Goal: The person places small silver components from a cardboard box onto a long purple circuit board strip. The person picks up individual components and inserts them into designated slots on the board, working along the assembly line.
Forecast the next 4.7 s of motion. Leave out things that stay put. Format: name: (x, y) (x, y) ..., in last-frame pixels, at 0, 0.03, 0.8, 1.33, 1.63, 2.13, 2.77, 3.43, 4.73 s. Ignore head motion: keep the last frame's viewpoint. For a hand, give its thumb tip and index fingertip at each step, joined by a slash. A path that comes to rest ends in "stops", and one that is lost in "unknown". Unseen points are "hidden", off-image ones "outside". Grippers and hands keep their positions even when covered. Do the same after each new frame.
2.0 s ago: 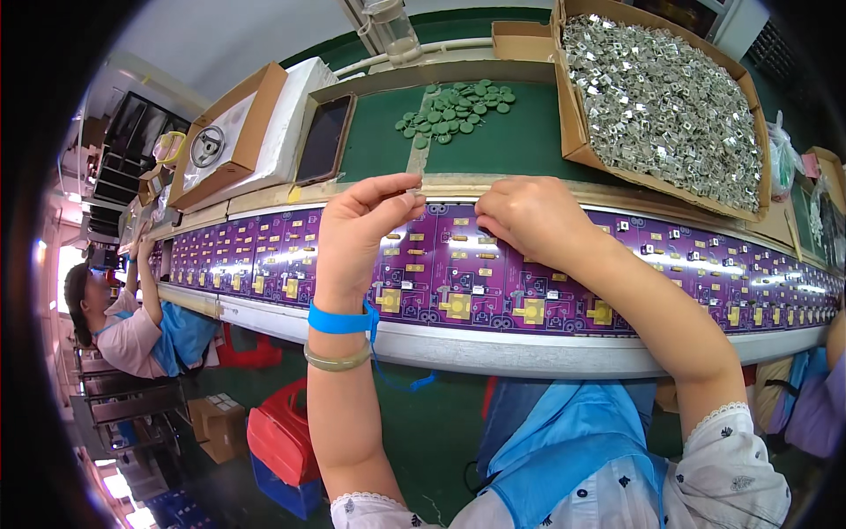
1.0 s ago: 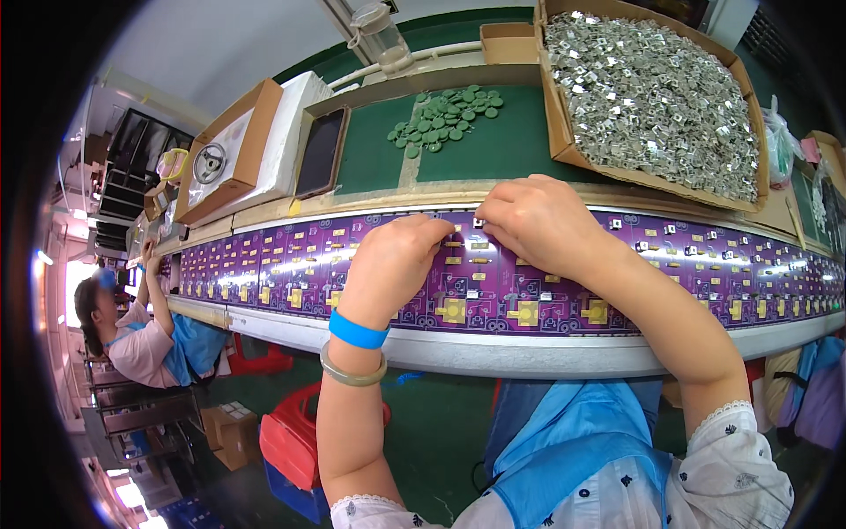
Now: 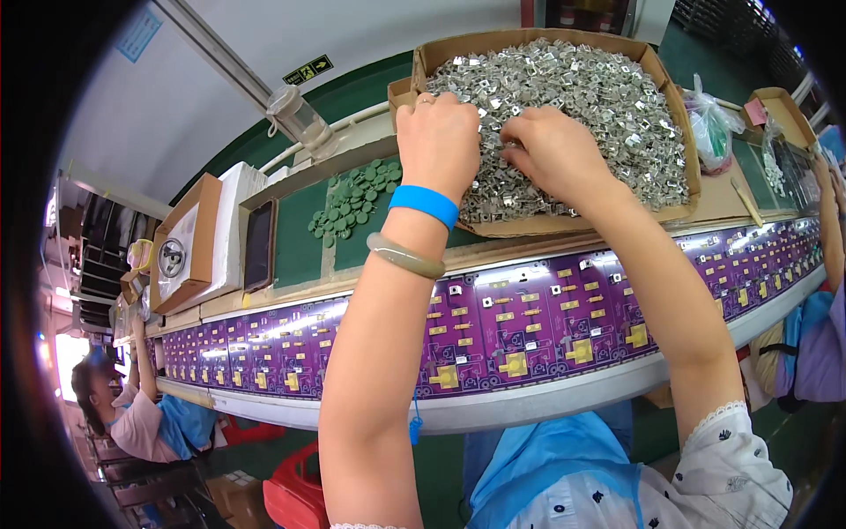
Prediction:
small silver clip: hidden hidden hidden (294, 244) (294, 307) (314, 320) (326, 323) hidden hidden
small silver clip: hidden hidden hidden (387, 261) (341, 299) (346, 301) (345, 304) hidden hidden
left hand: (460, 129)/(466, 126) (460, 129)/(465, 127) (475, 123)/(466, 119) (293, 254)/(294, 238) (292, 314)/(290, 302) (311, 323)/(309, 311) (320, 328)/(319, 317) (317, 313)/(314, 300) (553, 105)/(540, 89)
right hand: (510, 151)/(512, 140) (508, 149)/(510, 137) (523, 136)/(524, 130) (398, 262)/(384, 252) (347, 300)/(345, 295) (352, 299)/(354, 296) (351, 297)/(350, 297) (375, 251)/(373, 244) (589, 96)/(591, 89)

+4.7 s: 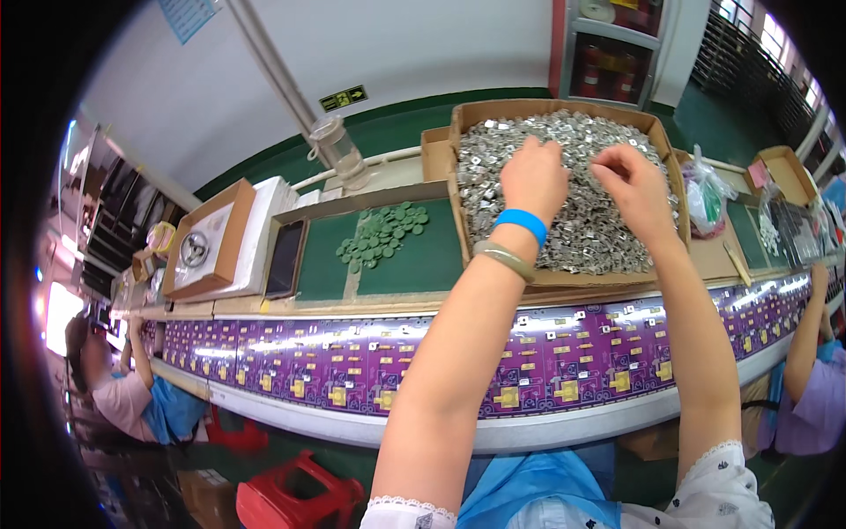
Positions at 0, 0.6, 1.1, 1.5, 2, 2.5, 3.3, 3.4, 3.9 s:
small silver clip: hidden hidden hidden (482, 199) (271, 330) (282, 336) (298, 337) stops
small silver clip: hidden hidden (625, 220) (531, 264) (304, 326) (306, 330) hidden hidden hidden
left hand: (565, 173)/(555, 158) (546, 152)/(540, 143) (573, 168)/(572, 165) (484, 203)/(484, 183) (271, 331)/(272, 321) (281, 338)/(282, 328) (296, 338)/(296, 331) stops
right hand: (595, 169)/(599, 162) (620, 221)/(621, 215) (634, 225)/(634, 218) (554, 266)/(546, 247) (328, 325)/(318, 314) (328, 326)/(325, 322) stops

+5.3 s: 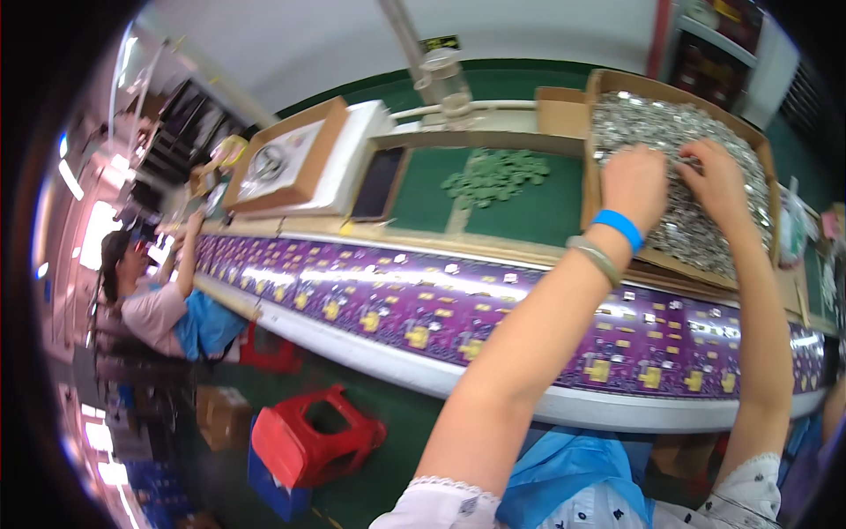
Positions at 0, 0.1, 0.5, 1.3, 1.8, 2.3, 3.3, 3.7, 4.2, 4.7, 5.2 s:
small silver clip: hidden hidden hidden hidden (660, 165) (341, 234) (341, 262) (342, 262) hidden hidden hidden
small silver clip: hidden hidden (678, 162) (702, 151) (704, 159) (483, 205) (372, 233) (363, 237) (367, 251) stops
left hand: (661, 181)/(654, 170) (660, 183)/(649, 168) (655, 172)/(652, 162) (662, 197)/(658, 182) (656, 170)/(650, 164) (340, 246)/(335, 230) (337, 266)/(335, 258) (338, 265)/(337, 257) (333, 263)/(334, 257) (327, 259)/(328, 254) (325, 260)/(327, 254)
right hand: (685, 166)/(687, 153) (679, 164)/(683, 152) (685, 169)/(679, 155) (707, 155)/(702, 138) (712, 170)/(704, 150) (498, 212)/(490, 192) (385, 237)/(381, 227) (373, 240)/(369, 232) (377, 252)/(374, 247) (372, 256)/(369, 251) (441, 192)/(440, 183)

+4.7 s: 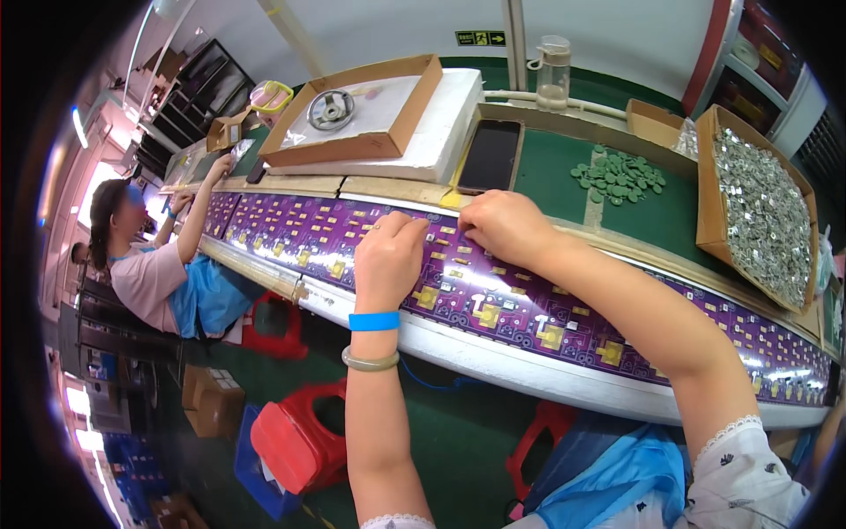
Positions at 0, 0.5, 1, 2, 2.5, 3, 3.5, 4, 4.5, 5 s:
green disc component: hidden hidden hidden hidden (793, 372) (771, 376) (773, 382) (773, 403) (773, 399) (767, 371)
left hand: (421, 231)/(424, 225) (417, 232)/(422, 225) (546, 222)/(543, 207) (632, 188)/(625, 187) (697, 396)/(698, 394) (725, 433)/(737, 428) (723, 422)/(734, 420) (724, 421)/(734, 420) (723, 422)/(735, 420) (730, 425)/(741, 420)
right hand: (473, 236)/(468, 230) (573, 178)/(570, 169) (635, 211)/(626, 193) (756, 365)/(760, 356) (791, 375)/(795, 365) (769, 383)/(770, 373) (771, 386)/(773, 378) (769, 406)/(775, 405) (770, 406)/(776, 402) (767, 378)/(769, 369)

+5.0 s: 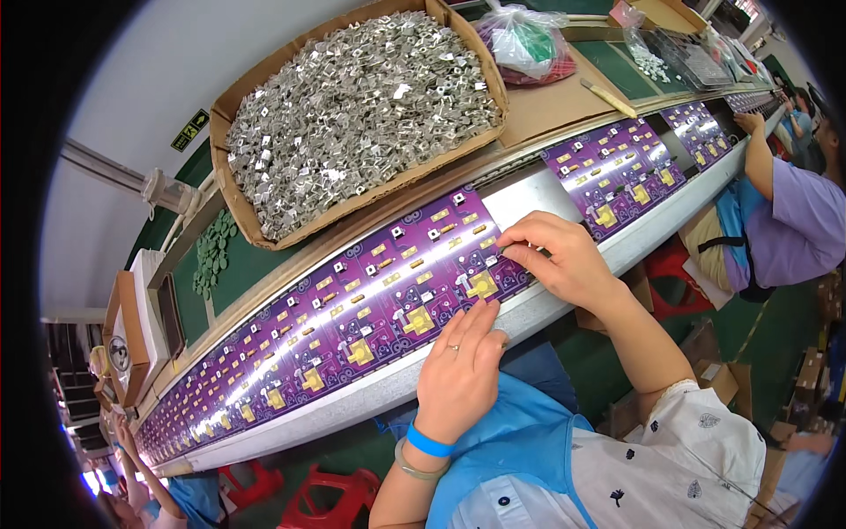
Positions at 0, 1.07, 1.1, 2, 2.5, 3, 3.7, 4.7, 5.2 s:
green disc component: hidden hidden hidden (477, 357) (460, 319) (442, 282) (440, 287) hidden hidden
left hand: (495, 346)/(499, 337) (500, 347)/(502, 339) (500, 347)/(502, 339) (477, 364)/(471, 347) (471, 363)/(459, 342) (473, 349)/(454, 325) (475, 349)/(457, 327) (329, 335)/(312, 319) (230, 272)/(221, 269)
right hand: (511, 252)/(506, 239) (508, 251)/(506, 243) (508, 251)/(505, 243) (494, 375)/(486, 347) (477, 330)/(464, 309) (454, 285)/(445, 276) (450, 287)/(444, 280) (431, 269)/(418, 254) (239, 260)/(232, 251)

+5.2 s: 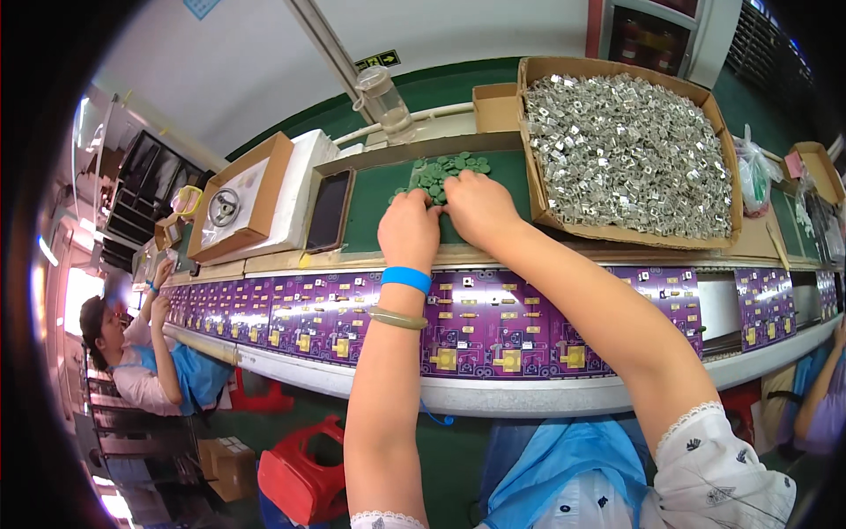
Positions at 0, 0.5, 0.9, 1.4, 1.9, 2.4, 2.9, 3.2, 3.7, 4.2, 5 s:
green disc component: hidden (510, 246) (674, 321) (684, 339) (671, 333) (658, 332) (655, 332) (653, 333) (658, 327) (658, 327) hidden
green disc component: hidden (440, 251) hidden hidden hidden hidden hidden hidden (642, 403) (623, 364) (608, 338)
purple circuit board panel: (634, 319) (634, 319) (634, 319) (668, 314) (677, 316) stops
purple circuit board panel: (452, 321) (452, 321) (447, 318) (488, 315) (519, 320) stops
left hand: (435, 210)/(425, 201) (442, 260)/(447, 245) (415, 372)/(415, 365) (441, 378)/(434, 351) (570, 385)/(575, 382) (641, 396)/(645, 392) (645, 398)/(644, 392) (645, 398)/(644, 392) (631, 418)/(641, 388) (613, 413)/(604, 382) (609, 397)/(601, 374)
right hand: (456, 207)/(453, 194) (514, 258)/(511, 243) (669, 329)/(667, 314) (680, 347)/(680, 330) (675, 339)/(675, 326) (663, 340)/(663, 328) (660, 340)/(659, 328) (659, 341)/(656, 328) (649, 399)/(653, 374) (630, 368)/(628, 356) (614, 341)/(615, 333)

